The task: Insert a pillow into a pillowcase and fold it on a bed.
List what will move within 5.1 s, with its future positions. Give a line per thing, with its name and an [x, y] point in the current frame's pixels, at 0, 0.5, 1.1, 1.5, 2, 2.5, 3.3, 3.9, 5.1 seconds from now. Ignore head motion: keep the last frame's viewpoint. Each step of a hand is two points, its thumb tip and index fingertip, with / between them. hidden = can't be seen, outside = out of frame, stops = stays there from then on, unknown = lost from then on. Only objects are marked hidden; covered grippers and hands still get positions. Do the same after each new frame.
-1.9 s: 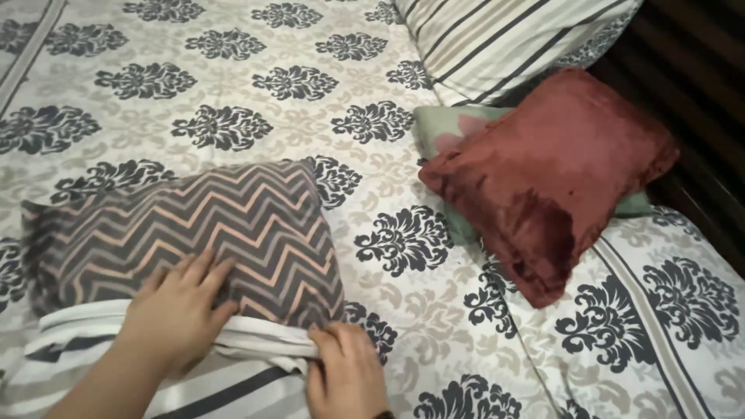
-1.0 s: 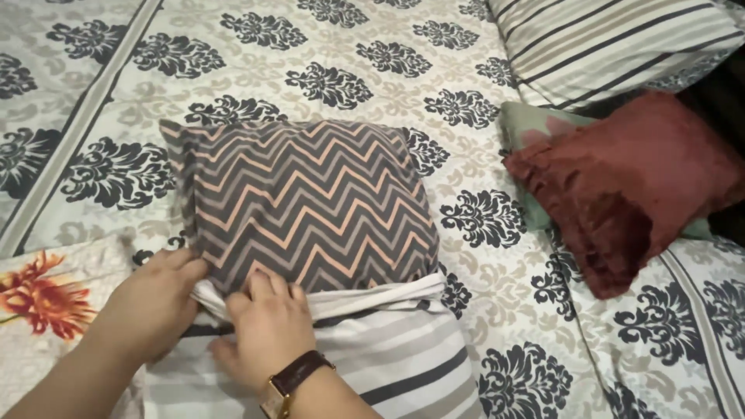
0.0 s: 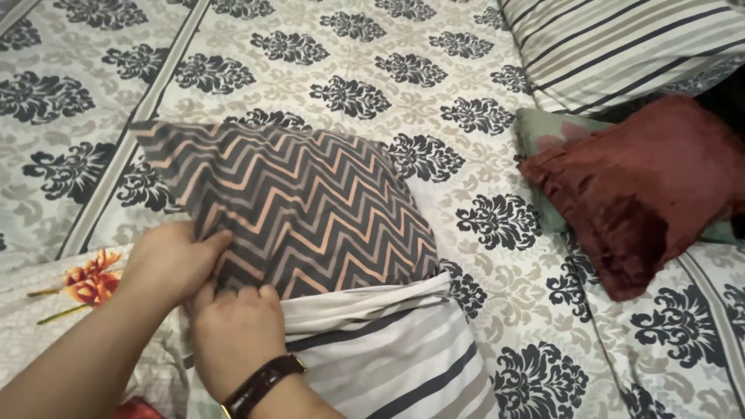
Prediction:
grey and pink zigzag pillow: [309, 215] [315, 211] [309, 205] [261, 72] [323, 144] [268, 169] [280, 181] [243, 238] outside
white striped pillowcase: [367, 349] [389, 358] [382, 366] [256, 312] [291, 322] outside [177, 406] outside outside
left hand: [228, 237]/[201, 254] [251, 158]/[227, 174] [271, 317]/[273, 273] [246, 181]/[245, 157] [307, 333]/[293, 266] [236, 411]/[196, 274] [181, 382]/[125, 319] outside outside
right hand: [204, 316]/[214, 294] [256, 381]/[265, 374] [281, 269]/[292, 264] [220, 289]/[316, 167] [314, 315]/[336, 283] [250, 347]/[259, 322] [181, 395]/[254, 307] outside/[154, 395] unknown

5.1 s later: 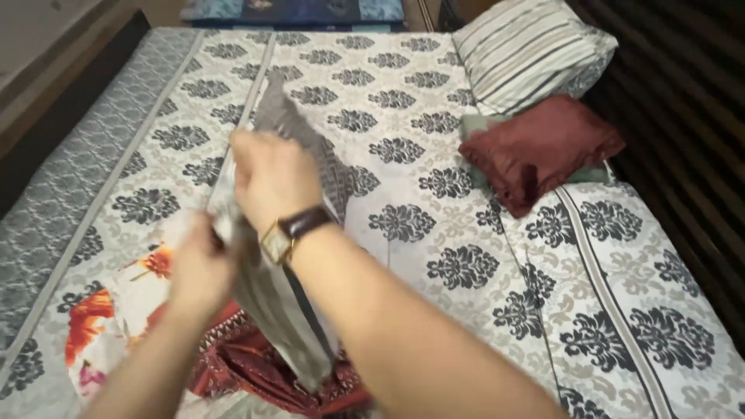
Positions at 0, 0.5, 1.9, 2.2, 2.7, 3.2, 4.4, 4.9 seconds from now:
grey and pink zigzag pillow: [312, 157] [292, 168] [247, 196] [257, 177] [269, 151] [270, 169] [287, 193] [290, 191]
white striped pillowcase: [279, 297] [233, 192] [238, 161] [189, 192] [271, 203] [298, 211] [324, 257] [335, 249]
left hand: [232, 234]/[220, 225] [177, 140]/[186, 142] [229, 156]/[223, 129] [274, 155]/[266, 125] [235, 191]/[232, 169] [270, 197]/[276, 183] [327, 241]/[334, 220] [339, 239]/[344, 218]
right hand: [242, 166]/[238, 164] [209, 218]/[234, 166] [333, 155]/[330, 124] [291, 139]/[279, 125] [324, 175]/[318, 181] [326, 185]/[325, 201] [362, 230]/[362, 235] [361, 216]/[363, 238]

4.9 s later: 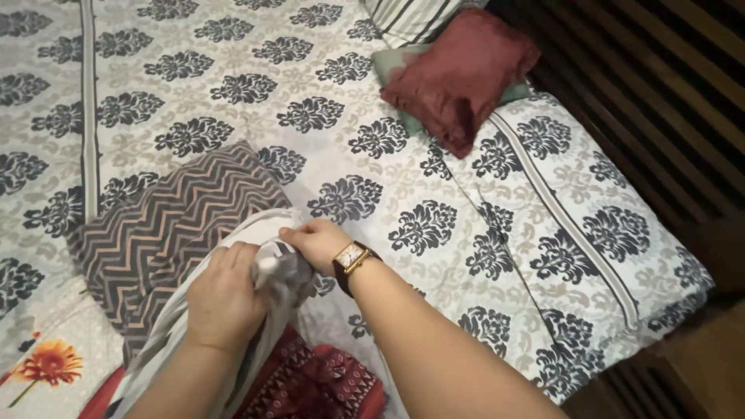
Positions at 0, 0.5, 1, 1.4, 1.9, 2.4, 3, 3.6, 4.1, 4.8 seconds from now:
grey and pink zigzag pillow: [175, 239] [56, 285] [151, 209] [172, 218] [184, 218] [108, 122] [209, 273] [234, 243] [200, 249] [211, 241]
white striped pillowcase: [262, 285] [199, 315] [210, 303] [225, 302] [240, 288] [211, 129] [239, 185] [312, 197] [408, 192] [357, 211]
left hand: [261, 279]/[258, 252] [206, 176]/[190, 172] [227, 187]/[203, 192] [255, 206]/[221, 215] [251, 209]/[267, 215] [150, 102]/[181, 84] [210, 208]/[193, 150] [274, 191]/[264, 161] [276, 199]/[256, 163] [244, 215]/[234, 169]
right hand: [281, 231]/[293, 251] [218, 202]/[211, 182] [213, 255]/[204, 231] [242, 266]/[234, 245] [271, 248]/[264, 217] [196, 154]/[298, 84] [270, 118]/[254, 87] [357, 140]/[377, 79] [276, 166]/[277, 150] [305, 152]/[327, 100]

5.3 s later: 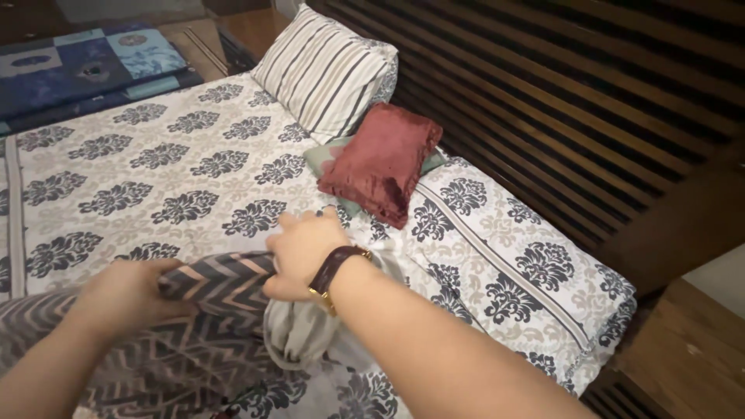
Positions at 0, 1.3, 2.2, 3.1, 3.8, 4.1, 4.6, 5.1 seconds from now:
grey and pink zigzag pillow: [163, 338] [150, 311] [207, 290] [246, 288] stops
white striped pillowcase: [309, 314] [306, 253] [330, 323] [298, 278] [306, 357] [322, 355] [317, 329] [365, 355]
left hand: [193, 314]/[181, 270] [140, 264]/[118, 233] [220, 216]/[221, 204] [289, 275]/[310, 262] [266, 349]/[216, 307] [334, 308]/[315, 275] [345, 318]/[337, 280] [359, 341]/[321, 299]
right hand: [269, 286]/[278, 254] [328, 210]/[328, 205] [350, 310]/[344, 301] [313, 285]/[338, 232] [323, 285]/[342, 274] [315, 289]/[329, 271] [344, 296]/[343, 260] [418, 317]/[412, 309]

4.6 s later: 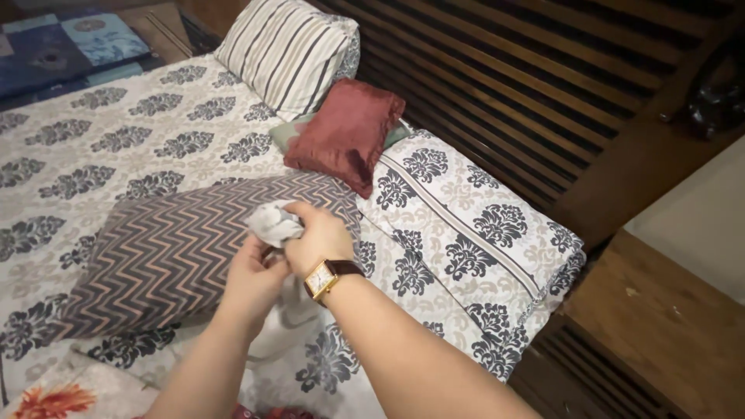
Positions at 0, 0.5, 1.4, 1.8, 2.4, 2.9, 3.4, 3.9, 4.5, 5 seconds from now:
white striped pillowcase: [285, 285] [339, 309] [374, 321] stops
cream pillowcase with orange flowers: [76, 393] [76, 393] [76, 393] [76, 393] [76, 393] [76, 393] [76, 393] [76, 393] [76, 393] outside
left hand: [294, 260]/[288, 228] [314, 284]/[277, 248] [248, 315]/[203, 287] [182, 381]/[123, 357] outside outside outside outside outside outside
right hand: [290, 238]/[290, 207] [373, 266]/[369, 259] [288, 288]/[274, 246] [231, 332]/[202, 291] outside outside outside outside outside outside

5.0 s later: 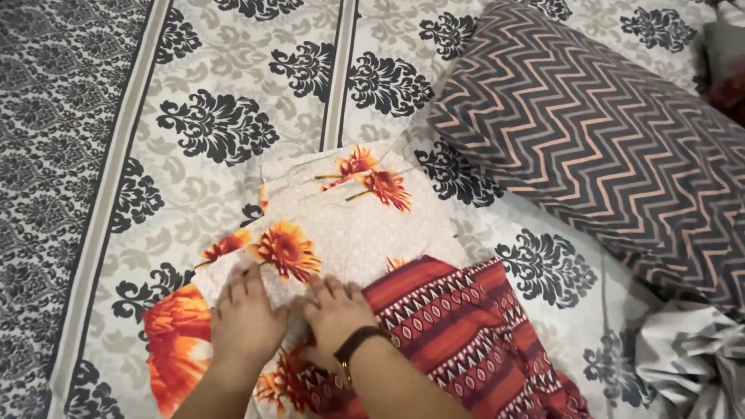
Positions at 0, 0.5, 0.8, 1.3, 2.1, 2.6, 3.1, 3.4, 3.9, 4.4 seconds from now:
cream pillowcase with orange flowers: [297, 262] [296, 261] [285, 250] [317, 217] [306, 274] [370, 375] [437, 159] [641, 345] hidden outside
left hand: [285, 304]/[248, 261] [254, 290]/[230, 292] [274, 250]/[251, 261] [274, 185]/[274, 214] [145, 47]/[122, 37] outside unknown
right hand: [308, 352]/[298, 292] [319, 363]/[319, 337] [283, 325]/[297, 265] [299, 255]/[300, 241] [365, 47]/[356, 103] unknown

